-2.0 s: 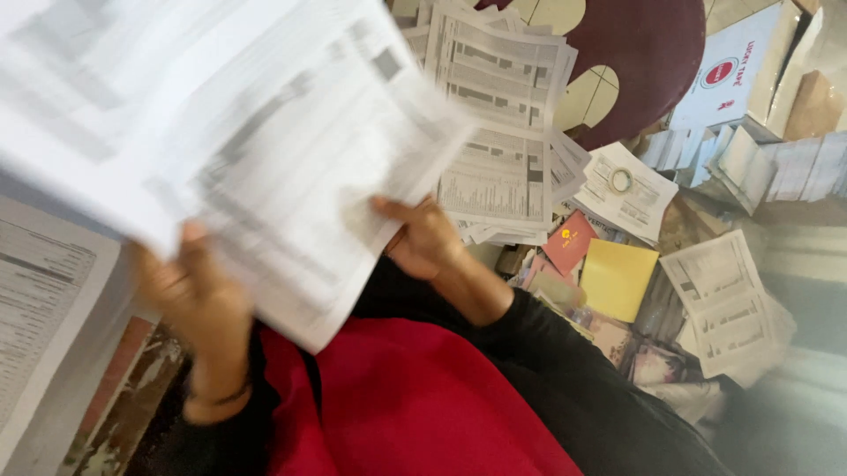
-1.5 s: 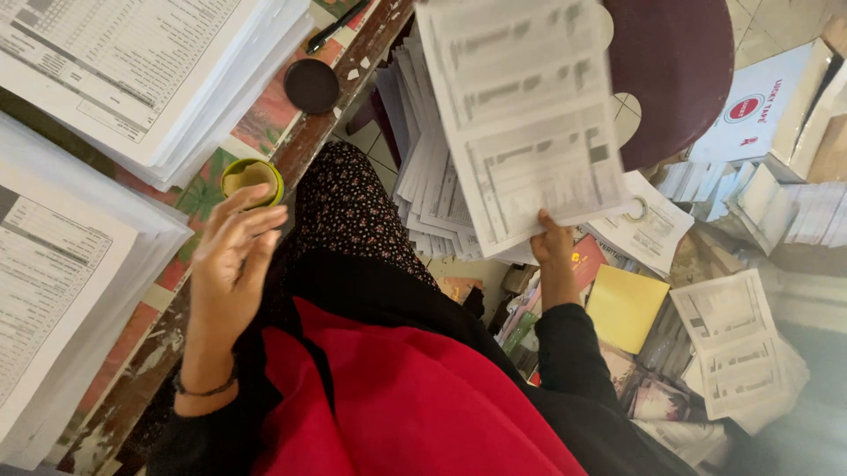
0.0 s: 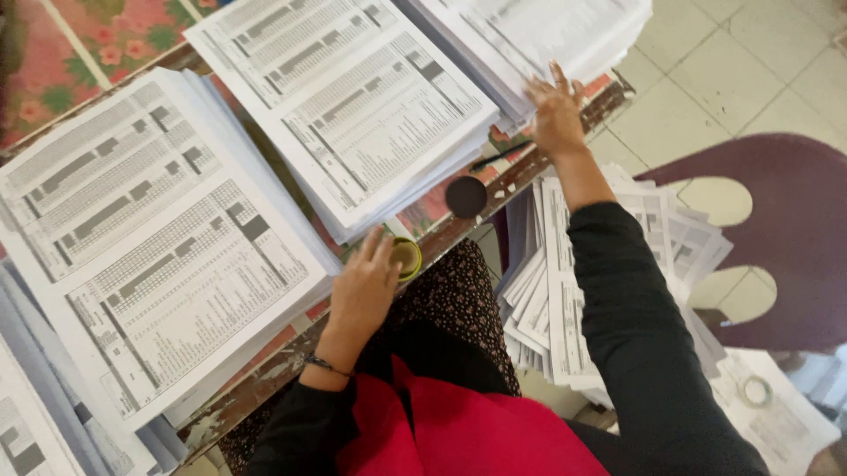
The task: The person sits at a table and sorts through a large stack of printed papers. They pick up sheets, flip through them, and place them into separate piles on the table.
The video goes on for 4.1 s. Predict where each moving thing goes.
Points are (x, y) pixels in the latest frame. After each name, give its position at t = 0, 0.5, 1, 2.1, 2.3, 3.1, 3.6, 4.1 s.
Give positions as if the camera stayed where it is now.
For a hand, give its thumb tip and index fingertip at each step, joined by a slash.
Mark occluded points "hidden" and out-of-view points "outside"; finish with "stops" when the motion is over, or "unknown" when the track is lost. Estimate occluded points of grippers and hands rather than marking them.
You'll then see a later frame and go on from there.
set of printed forms: (536, 20) (410, 83) (287, 144) (178, 127) (105, 143) (177, 350) (163, 328) (7, 283)
single printed sheet: hidden hidden outside outside (124, 352) hidden hidden hidden
left hand: (399, 262)/(391, 236) (366, 224)/(366, 223) (223, 383)/(163, 354) (117, 461)/(84, 427) (284, 363)/(248, 334) (119, 450)/(135, 447) (128, 443)/(109, 420) outside
right hand: (530, 120)/(521, 83) (388, 203)/(381, 184) (300, 192)/(271, 182) (146, 102)/(119, 75) (143, 211)/(134, 210) (297, 337)/(306, 308) (325, 302)/(329, 291) (200, 236)/(196, 220)

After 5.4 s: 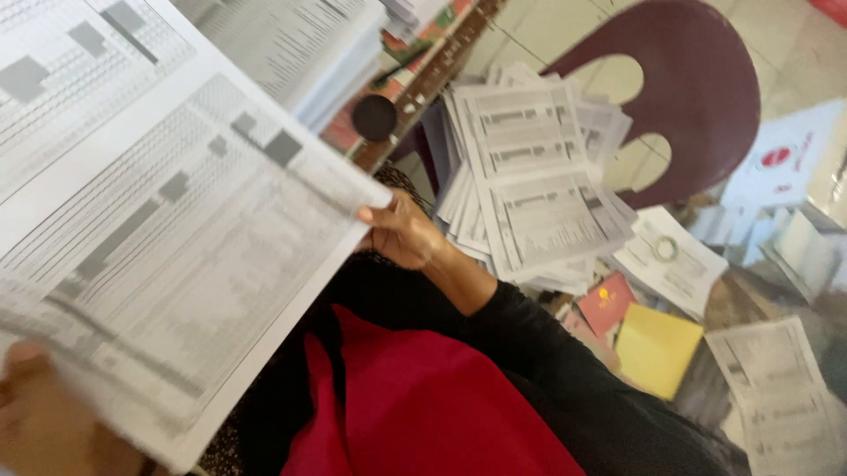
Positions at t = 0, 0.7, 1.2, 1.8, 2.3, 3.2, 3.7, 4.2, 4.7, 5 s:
set of printed forms: (146, 198) (568, 156) (525, 178) stops
set of printed forms: hidden hidden hidden hidden outside (147, 17) (55, 264) outside outside (60, 284)
single printed sheet: hidden hidden hidden hidden hidden outside outside outside (167, 326) hidden
left hand: (10, 345)/(32, 387) (313, 255)/(326, 236) (278, 262)/(279, 244) (315, 233)/(309, 195) (321, 207)/(298, 165) (199, 310)/(88, 289) (54, 445)/outside outside (304, 353)/(256, 313) outside
right hand: (359, 214)/(342, 198) (543, 240)/(545, 238) (485, 256)/(479, 264) (338, 201)/(319, 193) (440, 10)/outside (255, 44)/outside (133, 343)/(127, 347) outside (122, 353)/(104, 348) (202, 400)/(197, 399)

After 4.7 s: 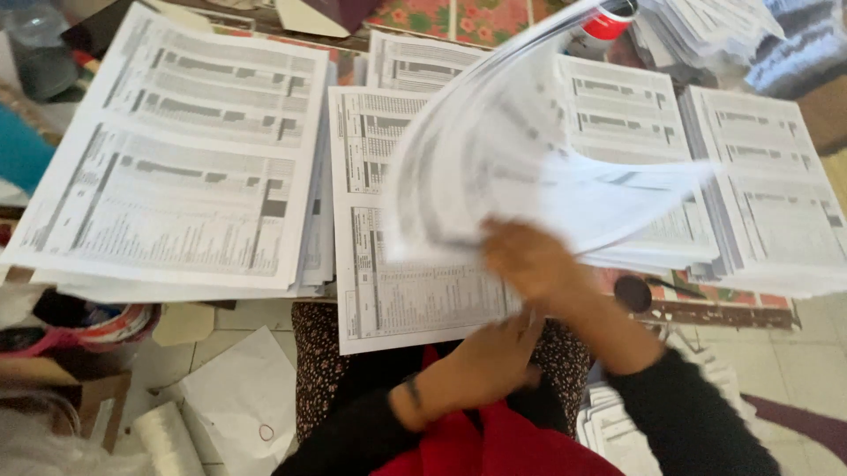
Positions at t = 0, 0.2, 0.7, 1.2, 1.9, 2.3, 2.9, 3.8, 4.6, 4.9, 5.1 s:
set of printed forms: (510, 165) (493, 199) (447, 217) (420, 214) (433, 245) (469, 131) (506, 86) (473, 188) (491, 242) (498, 225) (521, 238)
left hand: (527, 367)/(532, 315) (374, 352)/(396, 344) (286, 293)/(300, 271) (328, 283)/(319, 271) (346, 272)/(347, 258) (362, 226)/(362, 176) (409, 146)/(396, 112) (397, 220)/(383, 202) (437, 304)/(429, 285) (455, 334)/(443, 304) (472, 354)/(460, 309)
right hand: (500, 259)/(491, 248) (450, 318)/(444, 313) (424, 333)/(405, 315) (454, 311)/(454, 291) (504, 298)/(514, 273) (547, 272)/(554, 257) (552, 195)/(554, 183) (537, 256)/(538, 252) (575, 355)/(548, 318) (546, 334)/(549, 317) (571, 344)/(573, 330)

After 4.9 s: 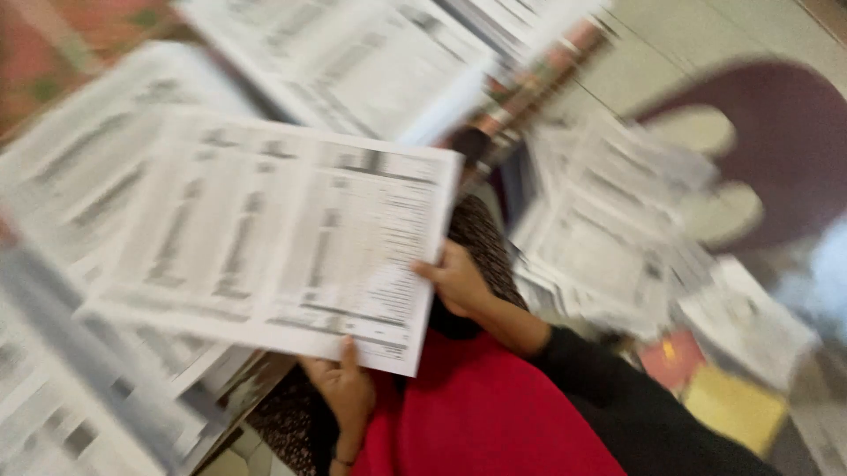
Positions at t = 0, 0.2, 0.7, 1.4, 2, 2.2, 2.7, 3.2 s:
set of printed forms: (278, 238) (302, 233) (634, 163) (620, 217) (614, 207) stops
left hand: (349, 341)/(319, 328) (372, 347)/(335, 318) (357, 325)/(367, 321) (371, 323)/(378, 315) (380, 278)/(376, 251) (402, 250)/(393, 217) (406, 242)/(403, 206) (421, 226)/(411, 191)
right hand: (413, 269)/(410, 246) (438, 256)/(431, 241) (650, 271)/(661, 266) (643, 284)/(679, 280) (431, 232)/(411, 207) (427, 233)/(404, 210) (435, 191)/(423, 178) (540, 43)/(522, 34)

